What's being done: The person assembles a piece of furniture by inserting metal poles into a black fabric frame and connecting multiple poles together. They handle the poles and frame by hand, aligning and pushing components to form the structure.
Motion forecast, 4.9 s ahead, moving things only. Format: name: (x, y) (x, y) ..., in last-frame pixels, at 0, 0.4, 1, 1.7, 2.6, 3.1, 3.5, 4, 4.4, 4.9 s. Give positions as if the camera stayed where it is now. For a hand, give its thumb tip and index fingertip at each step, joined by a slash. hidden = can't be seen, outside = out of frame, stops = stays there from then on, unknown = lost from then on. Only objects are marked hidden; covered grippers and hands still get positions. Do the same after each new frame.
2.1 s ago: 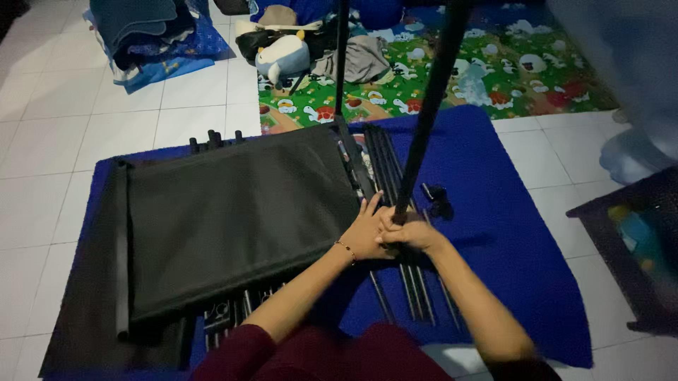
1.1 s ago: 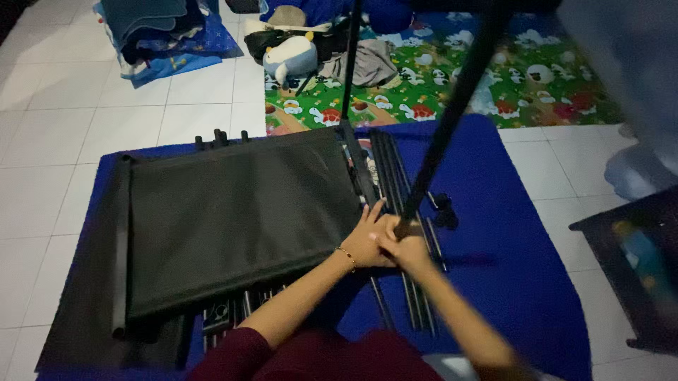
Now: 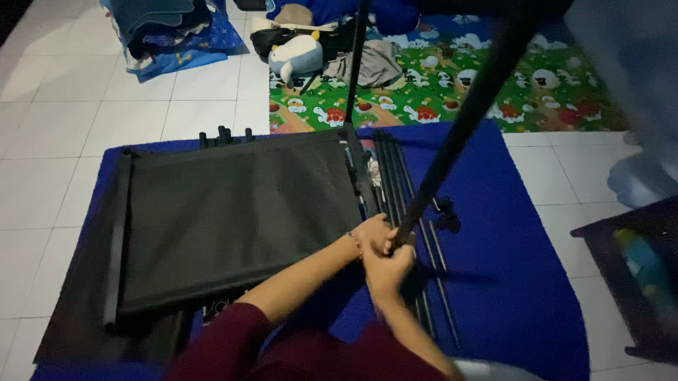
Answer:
long black metal pole: (466, 125) (423, 116) (459, 116) (516, 111) (453, 118) (483, 93) (415, 191) (415, 217) (425, 210) (427, 217)
left hand: (390, 254)/(404, 235) (380, 272)/(406, 243) (391, 262)/(407, 235) (391, 266)/(403, 232) (389, 264)/(401, 238) (386, 271)/(383, 245) stops
right hand: (369, 236)/(388, 242) (376, 245)/(398, 241) (384, 222)/(396, 236) (394, 220)/(398, 236) (376, 228)/(382, 238) (408, 180)/(433, 190) (421, 261)/(430, 257) (419, 286)/(434, 273) (443, 288)/(453, 273) (435, 279)/(439, 278)

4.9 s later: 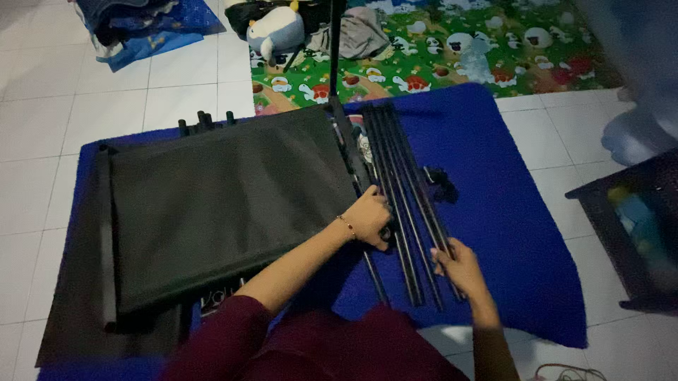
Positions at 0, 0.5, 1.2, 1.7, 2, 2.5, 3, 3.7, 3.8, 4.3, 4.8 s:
long black metal pole: (335, 37) (335, 37) (371, 19) (401, 13) (390, 11) (390, 9) (388, 13) (363, 10) (364, 16) (292, 95) outside
black fabric shelf frame: (229, 208) (229, 208) (237, 233) (245, 247) (244, 256) stops
left hand: (383, 250)/(377, 225) (384, 248)/(379, 222) (378, 305)/(377, 289) (362, 178)/(351, 144) (366, 159)/(358, 141) (367, 152)/(345, 136) (368, 165)/(353, 142) (368, 172)/(356, 154) (369, 171)/(356, 156) (376, 172)/(362, 160) (378, 163)/(360, 146)
right hand: (432, 252)/(436, 251) (432, 246)/(440, 233) (379, 148)/(391, 127) (360, 107)/(358, 115) (353, 112)/(355, 127) (341, 125)/(351, 127) (348, 134)/(362, 136) (348, 146)/(361, 145) (347, 142)/(360, 143) (348, 122)/(361, 115) (401, 69)/(407, 81)

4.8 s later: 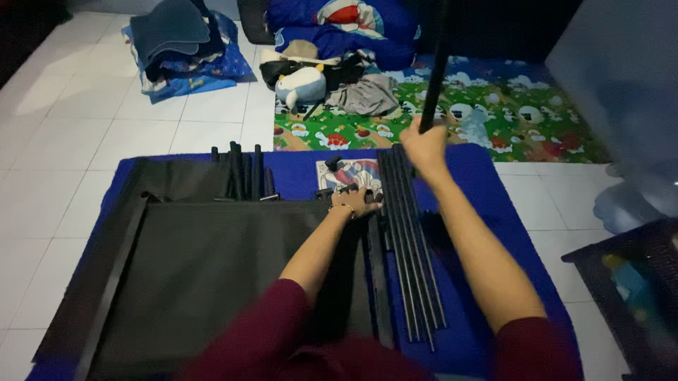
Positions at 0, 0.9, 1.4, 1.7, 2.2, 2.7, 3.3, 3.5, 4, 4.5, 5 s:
long black metal pole: (439, 69) (425, 213) (427, 227) stops
left hand: (382, 207)/(367, 190) (382, 208)/(367, 190) (377, 211)/(369, 193) (363, 214)/(368, 201) (364, 207)/(362, 201) (362, 208)/(359, 204) (366, 211)/(369, 186) (366, 216)/(361, 203) (361, 214)/(362, 192) (362, 212)/(359, 199) (361, 204)/(359, 203)
right hand: (409, 125)/(414, 135) (438, 259)/(447, 252) (432, 275)/(445, 270) (370, 200)/(376, 190) (368, 198)/(373, 188) (368, 199)/(367, 194) (372, 188)/(366, 195) (372, 187)/(363, 192) stops

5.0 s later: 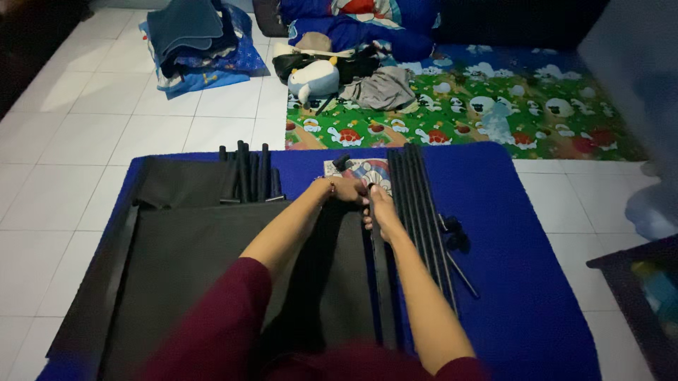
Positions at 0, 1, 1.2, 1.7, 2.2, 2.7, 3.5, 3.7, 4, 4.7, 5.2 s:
black fabric shelf frame: (244, 286) (246, 287) (261, 270) (269, 248) (266, 260) (247, 289) (249, 286) (250, 285) (248, 288) (236, 299) (244, 284)
black caster wheel: hidden hidden (399, 142) (479, 136) (467, 162) (459, 182) (463, 192) (468, 197) (472, 194) (476, 193) (488, 188)
left hand: (364, 203)/(363, 201) (369, 195)/(362, 180) (333, 185)/(313, 166) (302, 206)/(266, 183) (301, 222)/(261, 206) (302, 264)/(255, 254) (305, 272)/(259, 261) (304, 268)/(258, 258) (307, 272)/(258, 263) (521, 256)/(475, 222) (516, 255)/(474, 227)
right hand: (373, 187)/(365, 191) (371, 170)/(364, 174) (411, 142)/(397, 139) (489, 184)/(484, 149) (473, 190)/(482, 150) (481, 165)/(452, 161) (550, 156)/(490, 154) (540, 164)/(469, 161) (495, 189)/(461, 169) (500, 183)/(475, 183) (484, 184)/(478, 188)

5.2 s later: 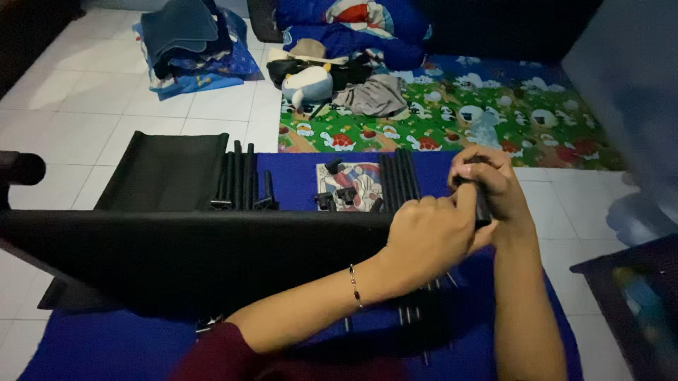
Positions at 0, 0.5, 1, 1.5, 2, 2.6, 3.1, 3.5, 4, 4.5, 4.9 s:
black fabric shelf frame: (244, 260) (240, 265) (237, 267) (243, 281) (238, 278) (237, 278) (238, 279) (236, 282) (239, 282) (240, 284) (240, 287)
black caster wheel: (469, 175) (460, 175) (461, 179) (473, 194) (460, 183) (460, 182) (467, 191) (457, 188) (475, 184) (472, 196) (485, 190)
left hand: (494, 229)/(457, 206) (491, 225)/(454, 205) (489, 225)/(453, 206) (503, 252)/(461, 228) (500, 245)/(460, 223) (501, 243)/(462, 219) (500, 247)/(459, 224) (497, 246)/(457, 225) (500, 250)/(460, 232) (502, 252)/(460, 229) (506, 259)/(469, 240)
right hand: (466, 171)/(461, 175) (462, 180)/(445, 183) (467, 175)/(447, 176) (474, 191)/(448, 182) (476, 180)/(456, 159) (464, 189)/(462, 175) (492, 178)/(468, 175) (459, 183)/(440, 181) (489, 187)/(468, 171) (484, 201)/(467, 177) (507, 194)/(478, 153)

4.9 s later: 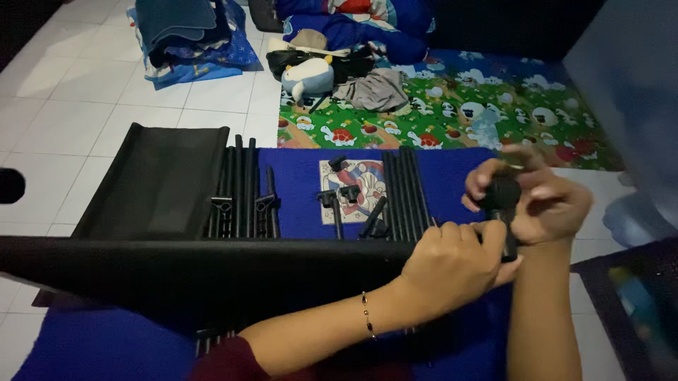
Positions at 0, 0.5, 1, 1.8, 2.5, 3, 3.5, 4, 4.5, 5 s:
black fabric shelf frame: (246, 285) (244, 287) (246, 287) (274, 319) (297, 321) (303, 316) (305, 318) stops
black caster wheel: (500, 193) (481, 203) (501, 200) (481, 212) (481, 224) (474, 229) (466, 231) (479, 224) (486, 231) (478, 243)
left hand: (518, 263)/(481, 244) (522, 260)/(476, 250) (521, 269)/(481, 251) (451, 231)/(439, 186) (485, 250)/(496, 251) (516, 223)/(475, 242) (511, 238)/(472, 240) (465, 251)/(497, 246) (468, 261)/(486, 259) (474, 264)/(482, 246)
right hand: (523, 198)/(495, 155) (500, 190)/(488, 182) (503, 196)/(493, 176) (525, 241)/(501, 210) (527, 285)/(489, 265) (519, 283)/(483, 263) (515, 288)/(483, 268) (517, 299)/(484, 276) (512, 300)/(482, 278) (504, 292)/(481, 269)

